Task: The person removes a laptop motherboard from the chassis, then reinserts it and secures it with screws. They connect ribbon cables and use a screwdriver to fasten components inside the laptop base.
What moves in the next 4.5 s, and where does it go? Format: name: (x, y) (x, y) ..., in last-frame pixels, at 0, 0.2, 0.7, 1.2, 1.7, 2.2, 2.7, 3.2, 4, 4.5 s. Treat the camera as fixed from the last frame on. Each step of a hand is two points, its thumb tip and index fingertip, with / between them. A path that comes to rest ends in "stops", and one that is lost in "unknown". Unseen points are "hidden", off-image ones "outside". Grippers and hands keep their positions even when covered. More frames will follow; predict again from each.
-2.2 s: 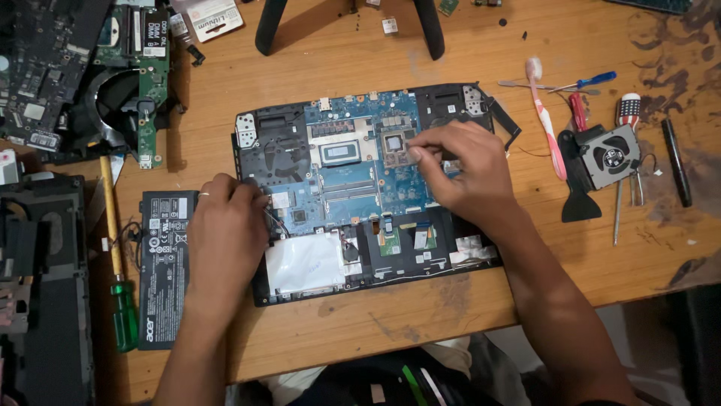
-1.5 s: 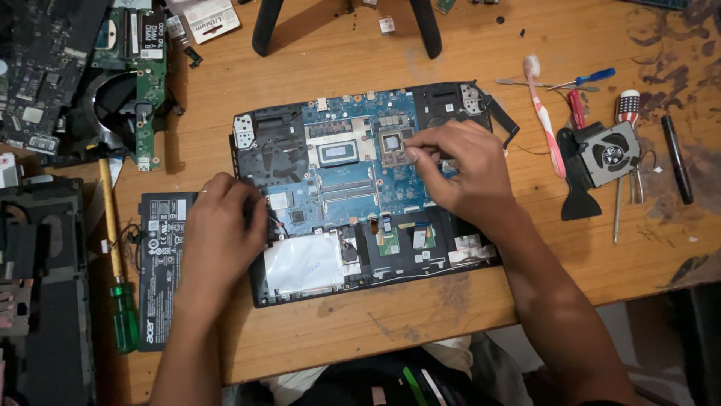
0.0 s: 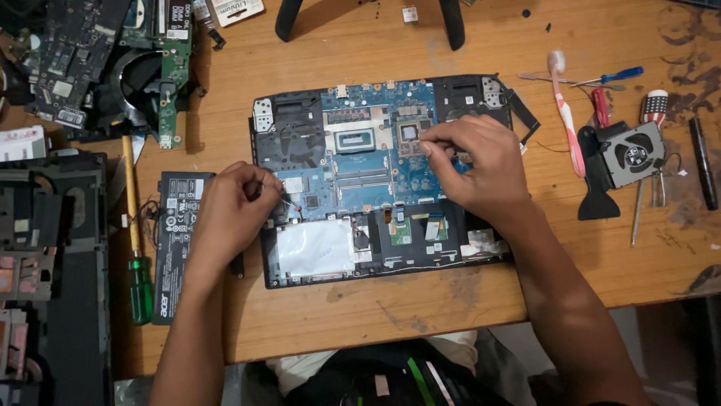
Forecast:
left hand: (274, 190)/(273, 188) (273, 188)/(273, 187) (278, 191)/(279, 195) (294, 221)/(296, 206) (293, 267)/(300, 248) (301, 225)/(292, 220) (295, 228)/(291, 223) (296, 231)/(287, 227) (301, 224)/(283, 218) (287, 204)/(274, 196)
right hand: (426, 146)/(430, 142) (424, 146)/(429, 142) (424, 147)/(427, 144) (424, 149)/(423, 149) (421, 151)/(422, 149) (420, 152)/(422, 149) (433, 143)/(436, 142) (581, 79)/(573, 82) (501, 168)/(493, 164) (464, 192)/(465, 143)

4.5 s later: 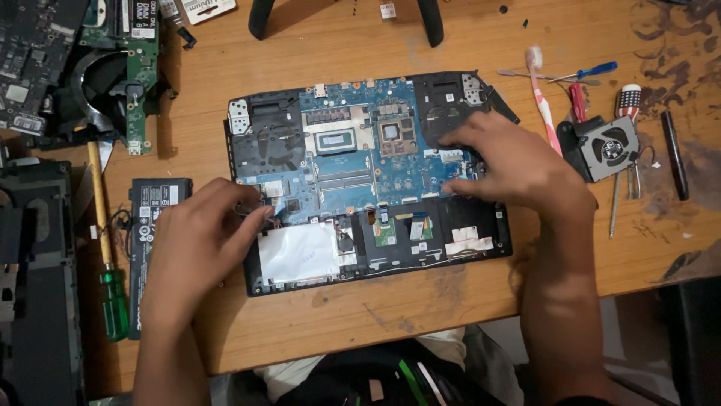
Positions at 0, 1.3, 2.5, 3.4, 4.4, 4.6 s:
blue laptop motherboard: (365, 157) (364, 155) (357, 144) (356, 132) (389, 71) (369, 92)
left hand: (267, 211)/(252, 203) (213, 156)/(235, 145) (209, 151)/(252, 151) (195, 160)/(237, 142) (223, 136)/(236, 106) (240, 155)/(231, 101)
right hand: (447, 192)/(446, 142) (449, 195)/(448, 141) (458, 151)/(452, 127) (466, 131)/(448, 83) (495, 107)/(488, 61) (481, 118)/(472, 74)

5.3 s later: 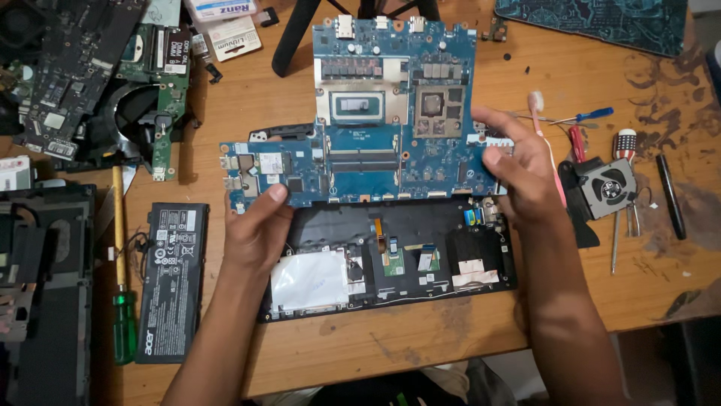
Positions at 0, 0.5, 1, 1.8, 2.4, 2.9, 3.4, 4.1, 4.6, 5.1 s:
blue laptop motherboard: (385, 134) (391, 142) (389, 138) (383, 139) (368, 206) (356, 210) (357, 203) (388, 173) (398, 117) (403, 119)
left hand: (281, 188)/(272, 141) (288, 193)/(280, 146) (285, 189)/(278, 144) (275, 187)/(270, 134) (185, 164)/(254, 128) (160, 171)/(238, 126) (154, 177)/(232, 118) (191, 186)/(247, 135) (250, 173)/(269, 150) (255, 184)/(272, 149)
right hand: (486, 154)/(470, 119) (461, 150)/(456, 149) (462, 148)/(458, 144) (456, 163)/(454, 146) (471, 164)/(460, 175) (458, 173)/(441, 179) (464, 174)/(446, 171) (462, 165)/(469, 142) (476, 142)/(473, 136) (486, 143)/(481, 134)

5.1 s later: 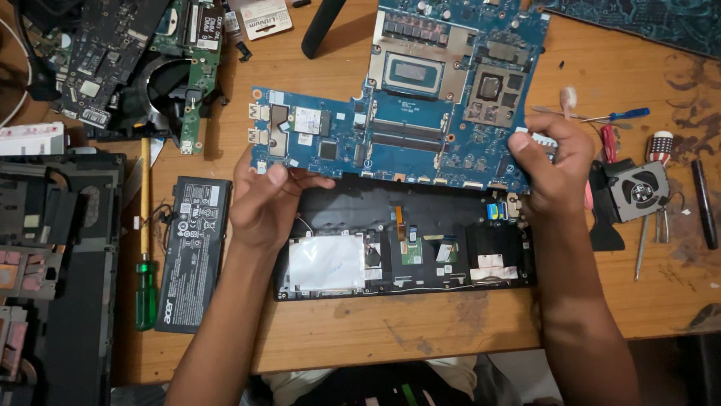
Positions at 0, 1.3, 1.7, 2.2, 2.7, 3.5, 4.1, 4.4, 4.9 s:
blue laptop motherboard: (435, 111) (425, 125) (426, 129) (423, 130) (416, 134) (414, 126) (416, 124) (419, 120) (432, 114)
left hand: (282, 168)/(300, 134) (298, 157)/(297, 149) (297, 158)/(296, 149) (288, 154)/(291, 147) (285, 150)/(288, 142) (280, 149)/(283, 137) (276, 146)/(282, 137) (266, 147)/(283, 134) (252, 142)/(293, 130)
right hand: (518, 141)/(513, 131) (506, 138)/(503, 137) (530, 136)/(513, 144) (601, 137)/(520, 146) (588, 145)/(514, 142) (566, 167)/(509, 137) (520, 163)/(513, 130) (525, 161)/(514, 132) (544, 151)/(524, 129)

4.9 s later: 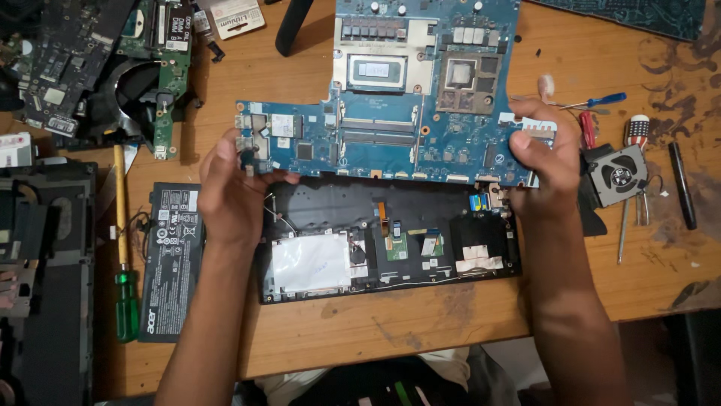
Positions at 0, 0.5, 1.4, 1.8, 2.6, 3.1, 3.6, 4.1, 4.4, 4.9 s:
blue laptop motherboard: (408, 106) (429, 111) (388, 133) (382, 146) (383, 153) stops
thin black and white wires: (276, 214) (276, 214) (267, 245) (265, 250) stops
left hand: (224, 142)/(268, 128) (184, 123)/(192, 151) (260, 254)/(271, 246) (260, 263)/(269, 250) (265, 268)/(269, 256) (265, 270)/(270, 258) (258, 271)/(261, 260) (252, 266)/(262, 255) (250, 263)/(258, 250) (253, 268)/(263, 255)
right hand: (523, 138)/(503, 117) (544, 132)/(533, 105) (485, 142)/(473, 120) (479, 150)/(463, 136) (479, 157)/(459, 144) (477, 158)/(459, 140) (472, 156)/(463, 136) (473, 160)/(460, 142) (473, 160)/(460, 141) (475, 161)/(459, 147)

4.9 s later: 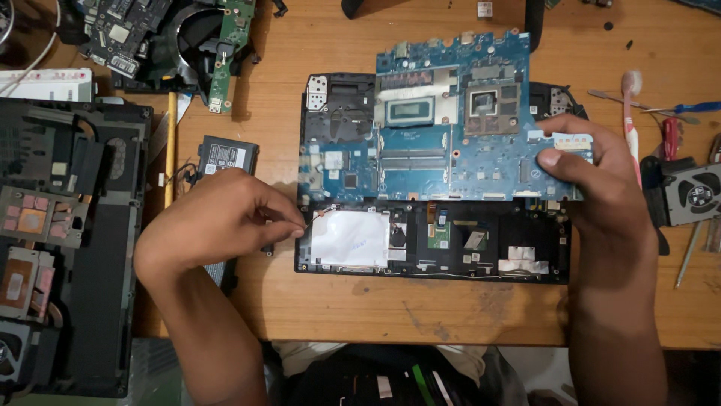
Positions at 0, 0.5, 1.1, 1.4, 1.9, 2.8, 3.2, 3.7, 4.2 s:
blue laptop motherboard: (440, 138) (438, 144) (435, 142) (436, 145) (433, 149) (436, 155) (432, 158) (436, 155) (439, 156)
left hand: (298, 234)/(308, 222) (299, 236)/(307, 224) (306, 239)/(304, 227) (299, 229)/(302, 218) (330, 211)/(325, 191) (470, 274)/(442, 215) (456, 285)/(443, 243) (457, 277)/(447, 241) (452, 274)/(444, 233)
right hand: (547, 155)/(529, 139) (546, 161)/(525, 141) (530, 157)/(521, 139) (530, 168)/(537, 169) (520, 168)/(534, 172) (517, 176)/(516, 172) (508, 177)/(515, 171) (511, 178)/(522, 167) (506, 183)/(519, 153)

